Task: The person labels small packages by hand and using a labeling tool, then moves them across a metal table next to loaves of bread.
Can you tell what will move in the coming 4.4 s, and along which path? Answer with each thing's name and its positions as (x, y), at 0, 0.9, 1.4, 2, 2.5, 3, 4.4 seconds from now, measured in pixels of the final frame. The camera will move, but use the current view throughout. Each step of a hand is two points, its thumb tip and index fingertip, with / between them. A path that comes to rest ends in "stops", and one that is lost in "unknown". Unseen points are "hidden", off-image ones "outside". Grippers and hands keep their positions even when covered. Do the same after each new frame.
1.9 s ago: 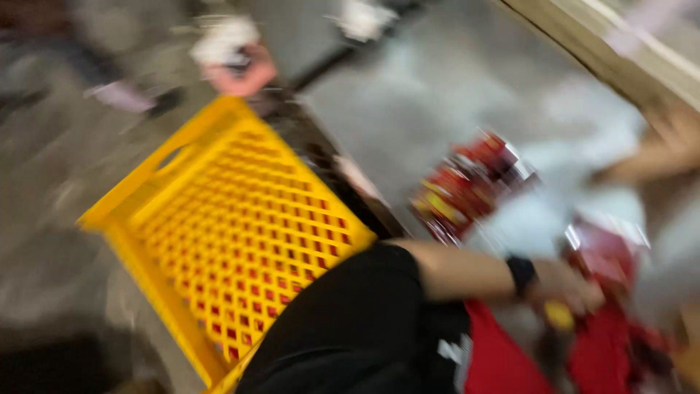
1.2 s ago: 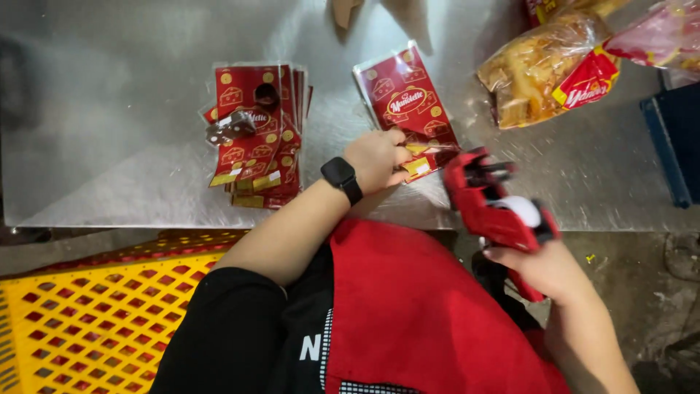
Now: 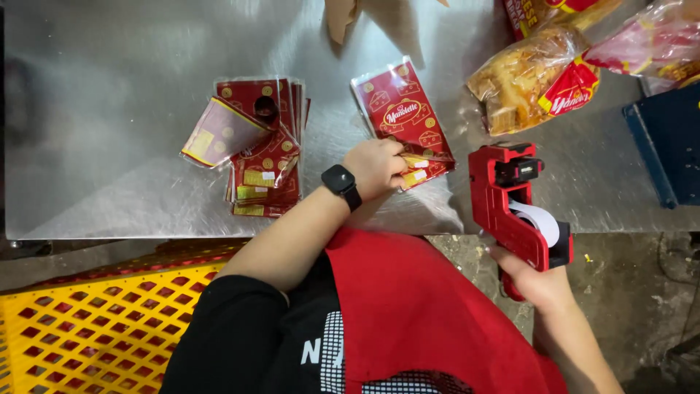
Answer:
red price label gun: (514, 213) (523, 212) (485, 202) (519, 210) (468, 204) (506, 205) (478, 192)
stack of red printed bags: (402, 118) (402, 117) (402, 116) (403, 114) (397, 112) (398, 111) (393, 108)
left hand: (403, 182)/(402, 171) (404, 183)/(398, 175) (410, 154)/(403, 148) (409, 180)/(404, 169) (399, 157)/(410, 152) (406, 166)/(398, 162) (404, 168)/(400, 164)
right hand: (493, 252)/(503, 219) (495, 252)/(510, 223) (465, 246)/(476, 223) (493, 248)/(506, 216) (471, 245)/(480, 211) (486, 244)/(496, 216) (464, 235)/(469, 218)

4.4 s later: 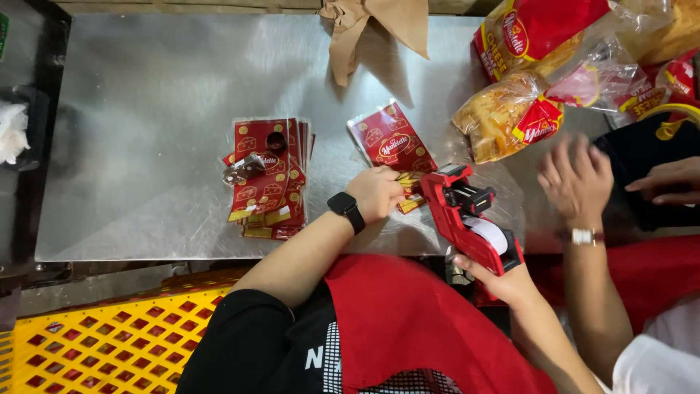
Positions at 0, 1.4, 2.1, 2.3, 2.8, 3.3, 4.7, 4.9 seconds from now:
red price label gun: (468, 221) (444, 219) (445, 222) (481, 221) (447, 221) (499, 222) (491, 223) (491, 221)
left hand: (401, 200)/(398, 197) (393, 180)/(404, 168) (404, 213)/(405, 185) (401, 212)/(403, 194) (397, 183)/(403, 173) (400, 210)/(399, 203) stops
right hand: (457, 261)/(461, 246) (449, 261)/(457, 238) (457, 264)/(467, 237) (476, 264)/(480, 237) (448, 263)/(464, 236) (481, 260)/(488, 239) stops

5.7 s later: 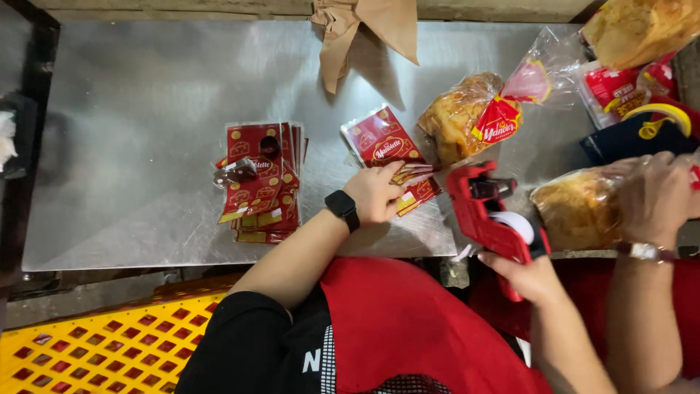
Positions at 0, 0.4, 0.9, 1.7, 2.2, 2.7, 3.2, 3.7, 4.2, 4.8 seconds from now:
red price label gun: (492, 217) (476, 219) (461, 215) (463, 218) (463, 217) (458, 233) (486, 219) (470, 222) (495, 221) (483, 222)
right hand: (479, 261)/(484, 232) (463, 257)/(470, 234) (456, 253)/(468, 226) (463, 258)/(469, 227) (458, 256)/(461, 232) (466, 272)/(467, 239) (476, 257)/(481, 232) (476, 268)/(481, 237) (481, 261)/(485, 240) (475, 265)/(480, 235)

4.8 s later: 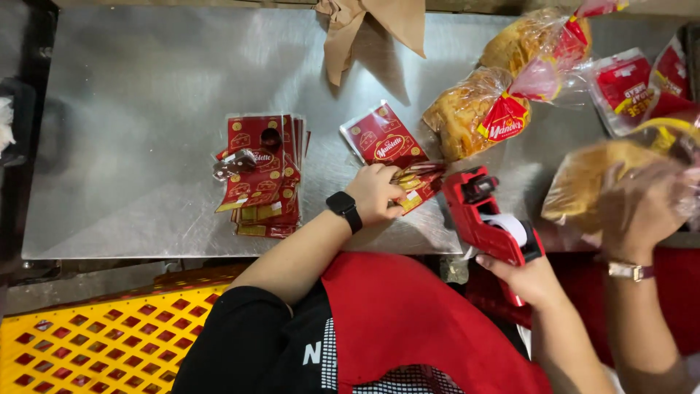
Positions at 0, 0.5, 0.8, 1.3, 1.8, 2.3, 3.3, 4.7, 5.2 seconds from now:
red price label gun: (489, 219) (467, 218) (479, 219) (496, 216) (479, 223) (463, 224) (465, 225) (486, 230) (456, 231)
left hand: (400, 209)/(402, 199) (397, 188)/(397, 183) (393, 194)/(409, 188) (401, 195)/(399, 190) (398, 204)/(403, 198) (400, 189)/(408, 179) (405, 195)/(402, 189) (404, 221)/(402, 206) (404, 190)/(406, 180)
right hand: (479, 262)/(485, 232) (466, 257)/(475, 233) (480, 260)/(485, 227) (486, 254)/(490, 234) (475, 270)/(479, 239) (456, 267)/(466, 240) (458, 266)/(469, 242) (472, 267)/(482, 247) (450, 270)/(461, 246)

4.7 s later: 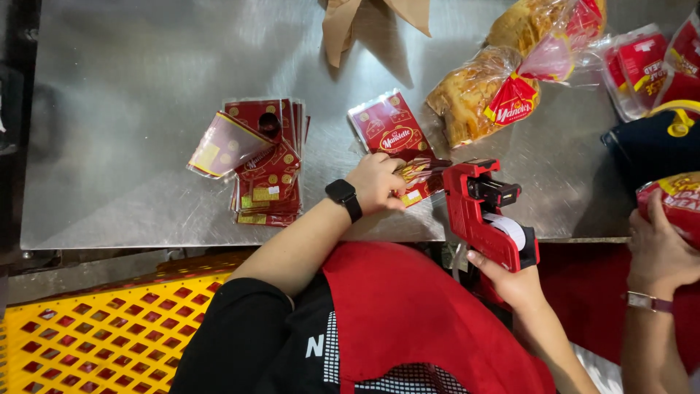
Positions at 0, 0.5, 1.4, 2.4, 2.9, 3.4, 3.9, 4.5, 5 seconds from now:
red price label gun: (485, 217) (455, 218) (477, 213) (478, 219) (485, 217) (474, 220) (491, 220) stops
left hand: (402, 210)/(400, 194) (401, 178)/(404, 168) (401, 189)/(395, 184) (401, 186)/(399, 180) (399, 201)/(406, 187) (400, 179)/(407, 169) (401, 201)/(407, 189) stops
right hand: (471, 255)/(481, 234) (448, 257)/(460, 233) (464, 253)/(472, 233) (461, 259)/(471, 235) (472, 261)/(479, 235) (459, 258)/(468, 235) (477, 261)/(484, 237) (472, 258)/(481, 236) (474, 256)/(486, 232)

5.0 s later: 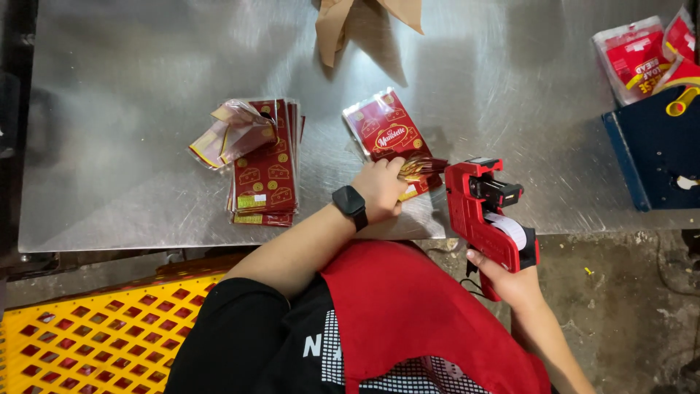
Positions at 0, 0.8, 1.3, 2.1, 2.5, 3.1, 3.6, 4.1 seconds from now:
red price label gun: (487, 217) (482, 217) (484, 210) (442, 207) (442, 204) (442, 206) (447, 209) (413, 196)
stack of red printed bags: (390, 139) (391, 138) (388, 141) (377, 153) stops
small bunch of red printed bags: hidden hidden hidden (234, 114) (268, 189) (297, 170) (317, 163) (312, 169)
left hand: (399, 206)/(399, 192) (398, 191)/(393, 192) (397, 188)/(398, 181) (204, 149)/(214, 127) (252, 239)/(259, 197) (314, 239)/(315, 188) (294, 189)/(282, 173) (288, 197)/(264, 171)
right hand: (471, 255)/(481, 231) (466, 253)/(474, 231) (479, 246)/(474, 229) (454, 233)/(435, 229) (452, 227)/(436, 219) (451, 234)/(439, 224) (461, 237)/(454, 221) (405, 220)/(422, 200)

